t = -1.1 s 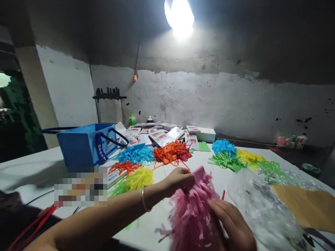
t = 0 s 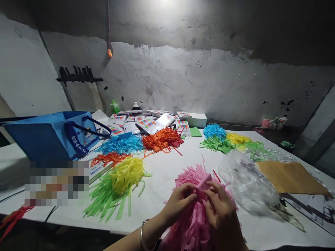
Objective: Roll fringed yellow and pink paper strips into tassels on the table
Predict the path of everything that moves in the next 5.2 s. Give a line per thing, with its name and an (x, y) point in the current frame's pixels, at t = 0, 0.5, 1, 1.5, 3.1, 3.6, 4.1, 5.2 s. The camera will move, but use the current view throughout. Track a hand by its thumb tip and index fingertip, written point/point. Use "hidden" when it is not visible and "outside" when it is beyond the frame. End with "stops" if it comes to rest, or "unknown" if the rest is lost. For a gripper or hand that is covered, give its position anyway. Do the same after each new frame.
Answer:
thick bundle of pink fringed paper: (197, 206) (197, 205) (199, 204) (199, 205) (170, 147) (190, 134) (189, 139) (189, 139)
pink fringed paper strip: hidden hidden hidden hidden hidden hidden (224, 193) (213, 208)
left hand: (199, 195)/(199, 194) (200, 196)/(199, 194) (197, 197)/(200, 196) (195, 193)/(200, 190) (167, 122)/(167, 124) (194, 134)/(194, 134) (218, 183)/(218, 183) (207, 179)/(202, 184)
right hand: (210, 198)/(203, 192) (206, 196)/(202, 191) (209, 188)/(203, 184) (212, 183)/(205, 182) unknown

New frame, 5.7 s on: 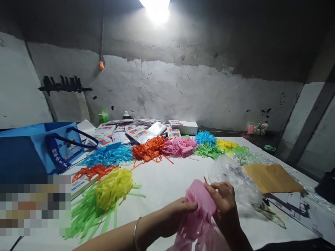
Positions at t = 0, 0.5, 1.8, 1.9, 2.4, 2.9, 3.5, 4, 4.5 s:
pink fringed paper strip: (200, 213) (204, 208) (181, 217) (181, 218) (180, 217) (179, 218) (178, 221) (176, 223) (174, 218)
left hand: (197, 203)/(209, 205) (205, 226)/(213, 231) (172, 243)/(172, 237) (171, 245)/(171, 237) (170, 235)/(172, 237) (172, 235)/(173, 236) (166, 233)/(171, 232) (164, 212)/(166, 216) (163, 216)/(168, 215)
right hand: (215, 195)/(205, 185) (219, 196)/(212, 186) (194, 236)/(189, 228) (192, 235)/(185, 232) (190, 229)/(182, 226) (185, 226)/(181, 224) (188, 226)/(180, 222) (186, 209)/(185, 216) (182, 215)/(179, 215)

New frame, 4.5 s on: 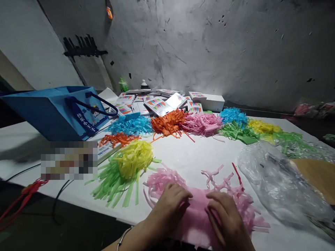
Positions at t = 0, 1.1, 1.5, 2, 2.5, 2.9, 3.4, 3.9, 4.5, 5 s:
pink fringed paper strip: (198, 208) (195, 204) (194, 203) (198, 208) (197, 205) (199, 206) (214, 202) (246, 195) (214, 218) (209, 218)
left hand: (185, 201)/(191, 201) (186, 191)/(186, 188) (190, 202)/(188, 202) (189, 205)/(187, 205) (190, 192)/(187, 195) (193, 197)/(194, 202) (207, 245)/(209, 218) (190, 160)/(184, 163) (203, 215)/(211, 218) (179, 190)/(192, 186)
right hand: (209, 208)/(205, 207) (199, 215)/(191, 210) (201, 209)/(194, 206) (211, 208)/(205, 211) (208, 203)/(202, 206) (207, 204)/(199, 205) (238, 189)/(233, 187) (269, 201)/(262, 194) (230, 233)/(218, 222) (230, 241)/(216, 226)

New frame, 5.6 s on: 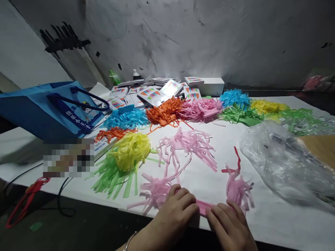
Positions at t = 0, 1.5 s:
pink fringed paper strip: (203, 208) (202, 221)
left hand: (198, 208)/(199, 213) (192, 218)/(191, 226)
right hand: (218, 219)/(206, 212) (218, 221)/(212, 225)

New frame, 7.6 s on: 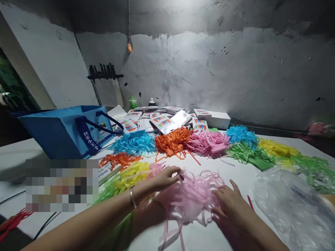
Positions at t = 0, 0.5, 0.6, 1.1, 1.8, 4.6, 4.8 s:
pink fringed paper strip: (191, 197) (196, 250) outside outside outside outside outside
left hand: (182, 178)/(183, 180) (186, 208)/(188, 204) (181, 212)/(184, 200) (174, 228)/(184, 205) (191, 245)/(206, 244) outside/(198, 249) outside
right hand: (214, 208)/(212, 198) outside outside outside outside unknown

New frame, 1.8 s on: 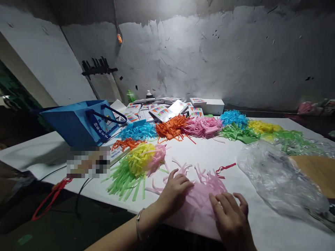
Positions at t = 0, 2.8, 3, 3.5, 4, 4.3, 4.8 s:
pink fringed paper strip: (198, 202) (209, 213) (206, 209) (201, 204) (202, 203) (204, 204) (203, 217)
left hand: (185, 189)/(195, 188) (194, 201)/(190, 191) (196, 220)/(198, 198) (186, 201)/(192, 202) (189, 196)/(193, 197) (198, 206)/(199, 195) (196, 218)/(197, 225)

